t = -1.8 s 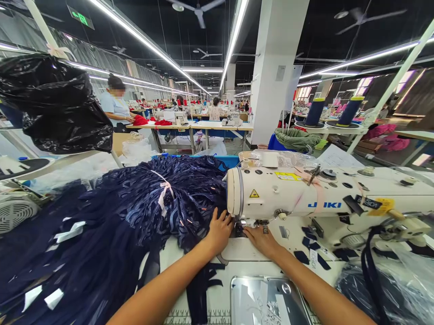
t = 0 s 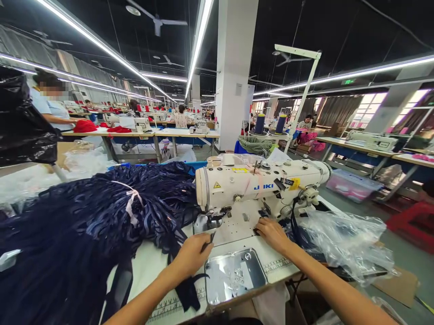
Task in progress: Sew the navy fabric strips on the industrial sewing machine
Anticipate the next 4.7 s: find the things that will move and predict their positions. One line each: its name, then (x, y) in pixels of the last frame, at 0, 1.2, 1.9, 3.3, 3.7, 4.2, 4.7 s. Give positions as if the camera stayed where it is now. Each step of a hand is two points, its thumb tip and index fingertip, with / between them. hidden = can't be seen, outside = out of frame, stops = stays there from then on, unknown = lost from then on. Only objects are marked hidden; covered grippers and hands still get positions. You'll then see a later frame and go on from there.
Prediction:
navy fabric strip: (205, 245) (210, 232) (210, 230) (211, 226) stops
small navy fabric tab: (258, 231) (216, 229) (213, 228) (214, 227) (213, 225) stops
left hand: (210, 244)/(205, 254) (206, 250)/(215, 243) (207, 249)/(212, 247) (210, 240)/(215, 235) (211, 238)/(215, 233) (205, 238)/(210, 232) (203, 242)/(211, 233)
right hand: (260, 229)/(259, 233) (219, 230)/(217, 233) (216, 228)/(215, 233) (223, 227)/(213, 225) (220, 226)/(213, 224) (217, 234)/(210, 230) (217, 232)/(211, 230)

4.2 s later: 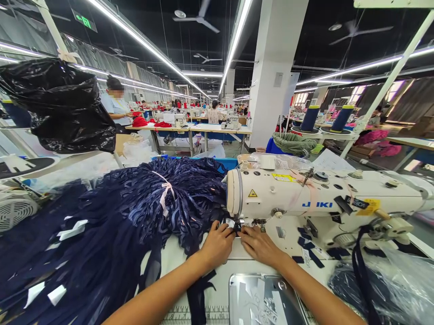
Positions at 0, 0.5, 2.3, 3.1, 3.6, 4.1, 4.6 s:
navy fabric strip: hidden hidden hidden hidden hidden (203, 260) (226, 277)
left hand: (230, 243)/(236, 238) (228, 246)/(237, 239) (227, 226)/(231, 224) (227, 225)/(232, 223) (229, 224)/(231, 223) (203, 231)/(208, 228) (217, 257)/(219, 266)

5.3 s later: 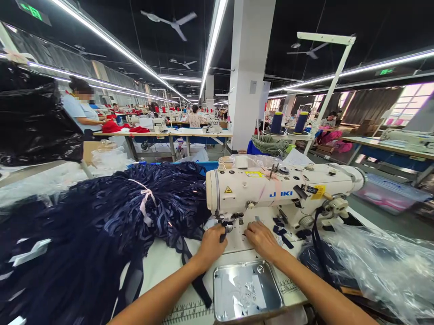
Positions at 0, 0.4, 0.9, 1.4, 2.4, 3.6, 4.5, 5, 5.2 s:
navy fabric strip: (222, 236) (220, 233) (220, 235) (222, 233) (221, 229) (219, 230) (220, 227) stops
small navy fabric tab: (245, 233) (236, 235) (226, 234) (225, 231) (224, 231) (222, 231) (222, 228) stops
left hand: (223, 238)/(224, 244) (218, 253)/(226, 246) (219, 259)/(224, 254) (219, 258)/(224, 253) (221, 248)/(225, 245) (214, 242)/(219, 243) (212, 248)/(222, 239) (211, 248)/(221, 236) (209, 244)/(220, 235)
right hand: (250, 232)/(250, 239) (237, 237)/(237, 238) (228, 231)/(227, 236) (226, 231)/(226, 237) (233, 234)/(223, 232) (229, 235)/(223, 234) (228, 239)/(222, 237) (227, 237)/(221, 237) (226, 238)/(221, 233)

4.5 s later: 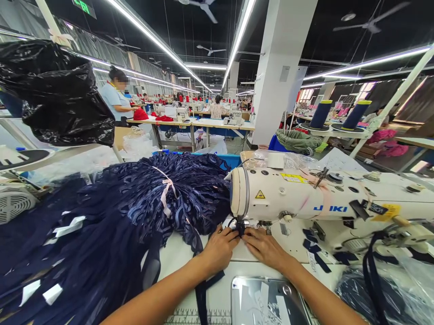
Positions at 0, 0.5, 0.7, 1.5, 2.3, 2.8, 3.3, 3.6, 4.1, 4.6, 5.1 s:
navy fabric strip: (201, 292) (201, 292) (201, 292) (201, 292) (201, 292) (201, 292) (201, 292) (213, 283) (221, 279) (241, 282) (245, 234)
small navy fabric tab: hidden hidden hidden hidden hidden hidden hidden hidden hidden (307, 232) (260, 239)
left hand: (230, 249)/(241, 240) (228, 248)/(239, 238) (226, 244)/(239, 236) (227, 233)/(229, 229) (227, 228)/(235, 226) (229, 226)/(234, 225) (228, 243)/(235, 239) (205, 271)/(213, 269) (208, 261)/(213, 268) (231, 264)/(231, 274) (238, 247)/(243, 251)
right hand: (249, 243)/(241, 239) (248, 241)/(241, 238) (246, 241)/(240, 235) (249, 224)/(246, 227) (247, 231)/(245, 230) (248, 231)/(243, 228) (249, 231)/(245, 227) (274, 236)/(269, 231) (276, 268)/(275, 271) (307, 241)/(300, 245) (267, 235)/(264, 239)

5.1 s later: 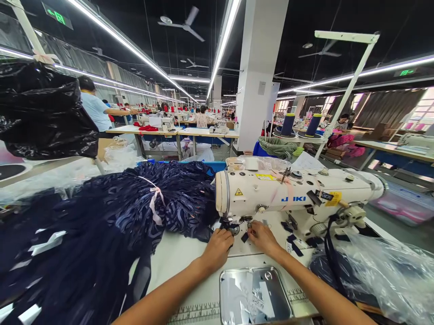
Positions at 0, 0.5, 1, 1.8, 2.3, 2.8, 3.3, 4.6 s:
navy fabric strip: (229, 229) (223, 237) (219, 235) (220, 230) (222, 229) stops
small navy fabric tab: (245, 237) (235, 236) (229, 234) (228, 231) (229, 233) (229, 232) (230, 231) (228, 229)
left hand: (225, 246)/(230, 249) (222, 259)/(230, 254) (225, 260)/(228, 257) (221, 257)/(228, 256) (225, 252)/(231, 247) (225, 249)/(231, 245) (229, 243)/(232, 240) (217, 254)/(227, 239)
right hand: (251, 232)/(248, 237) (238, 238)/(237, 240) (232, 235)/(231, 240) (232, 236)/(230, 241) (240, 237)/(229, 235) (243, 236)/(229, 232) (243, 234)/(229, 230) (235, 239)/(227, 238)

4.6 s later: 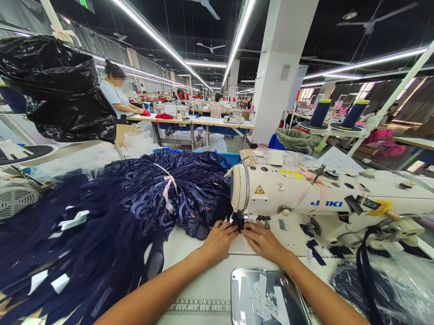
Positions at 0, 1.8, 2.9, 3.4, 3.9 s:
left hand: (228, 247)/(239, 234) (227, 226)/(233, 218) (229, 220)/(234, 218) unknown
right hand: (248, 236)/(240, 233) (248, 224)/(244, 226) (246, 227)/(240, 224) (275, 218)/(274, 224) (274, 222)/(277, 225)

